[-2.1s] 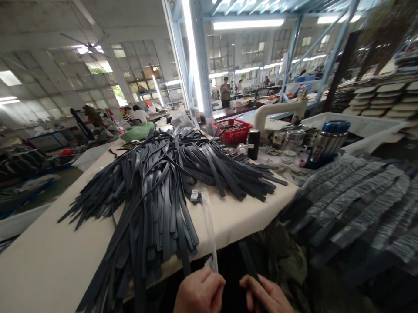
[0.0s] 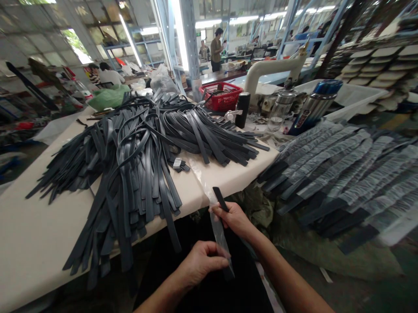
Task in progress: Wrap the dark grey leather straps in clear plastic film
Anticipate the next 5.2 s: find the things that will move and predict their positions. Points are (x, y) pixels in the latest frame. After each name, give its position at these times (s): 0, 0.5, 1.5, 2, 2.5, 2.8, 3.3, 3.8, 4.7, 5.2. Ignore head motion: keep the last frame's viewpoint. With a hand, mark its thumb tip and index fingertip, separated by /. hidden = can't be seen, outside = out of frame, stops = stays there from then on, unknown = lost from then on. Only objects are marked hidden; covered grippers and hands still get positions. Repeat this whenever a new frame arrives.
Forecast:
dark grey leather strap: (236, 228) (254, 244) (271, 280) (304, 307) (290, 274) (280, 270) (273, 252) (270, 251) (286, 284) (274, 284)
clear plastic film sleeve: (216, 222) (217, 217) (232, 212) (269, 238) (274, 245) (261, 237) (263, 235) (262, 244) (281, 278) (274, 284)
left hand: (230, 264)/(230, 260) (241, 266)/(244, 273) (269, 266)/(269, 272) outside (296, 270)/(291, 281) (276, 249)/(276, 257) (270, 238)/(272, 247) (264, 234)/(266, 240) (266, 244)/(273, 249) (251, 223)/(258, 231)
right hand: (212, 207)/(211, 212) (238, 202)/(229, 206) (263, 280)/outside unknown

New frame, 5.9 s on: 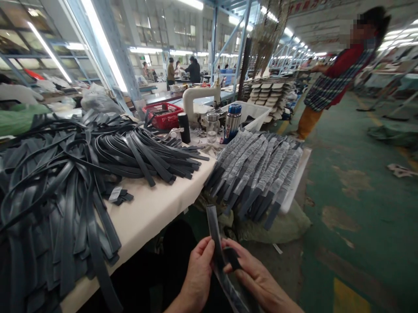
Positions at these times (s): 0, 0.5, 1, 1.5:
dark grey leather strap: (221, 265) (209, 254) (210, 249) (232, 251)
clear plastic film sleeve: (223, 278) (207, 240) (206, 241) (221, 277)
left hand: (214, 240)/(219, 241) (208, 241)/(211, 240) (212, 248)/(215, 250) (220, 259)/(223, 264)
right hand: (233, 275)/(225, 275) (215, 278)/(208, 282) (225, 257)/(215, 257) (229, 212)/(217, 214)

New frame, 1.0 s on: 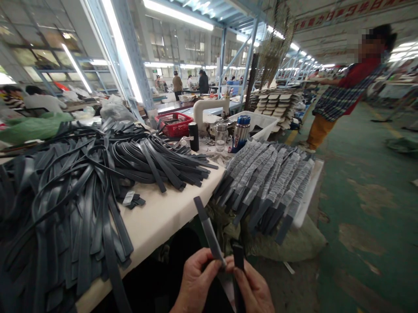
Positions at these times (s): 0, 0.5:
dark grey leather strap: (221, 259) (243, 263)
clear plastic film sleeve: (217, 250) (233, 290)
left hand: (223, 258)/(226, 260) (231, 270)/(233, 276)
right hand: (236, 269)/(226, 268) (241, 221)/(229, 223)

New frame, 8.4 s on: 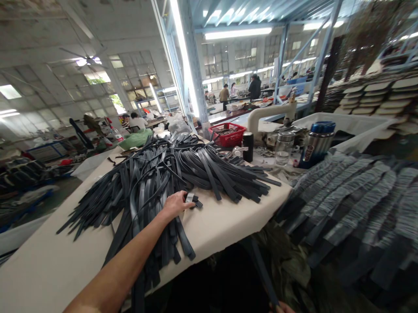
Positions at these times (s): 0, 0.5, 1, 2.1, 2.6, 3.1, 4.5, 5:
dark grey leather strap: hidden hidden (268, 287) outside outside outside outside outside
clear plastic film sleeve: (189, 198) (197, 196) (222, 259) (229, 252) (241, 249) (243, 251) (274, 268) outside
left hand: (192, 203)/(188, 198) (199, 205)/(198, 210) outside (244, 280)/(251, 282) (247, 285)/(249, 285) (253, 290)/(257, 290) outside outside

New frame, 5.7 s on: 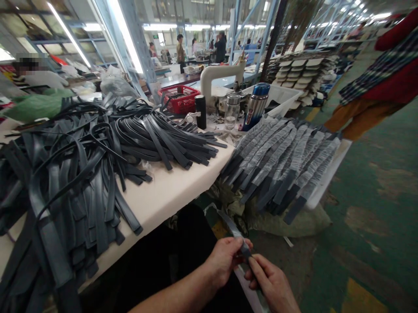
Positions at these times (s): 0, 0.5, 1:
clear plastic film sleeve: (230, 226) (230, 237) (233, 233)
right hand: (248, 260)/(245, 272) (242, 256)/(241, 270) (241, 249)/(241, 265)

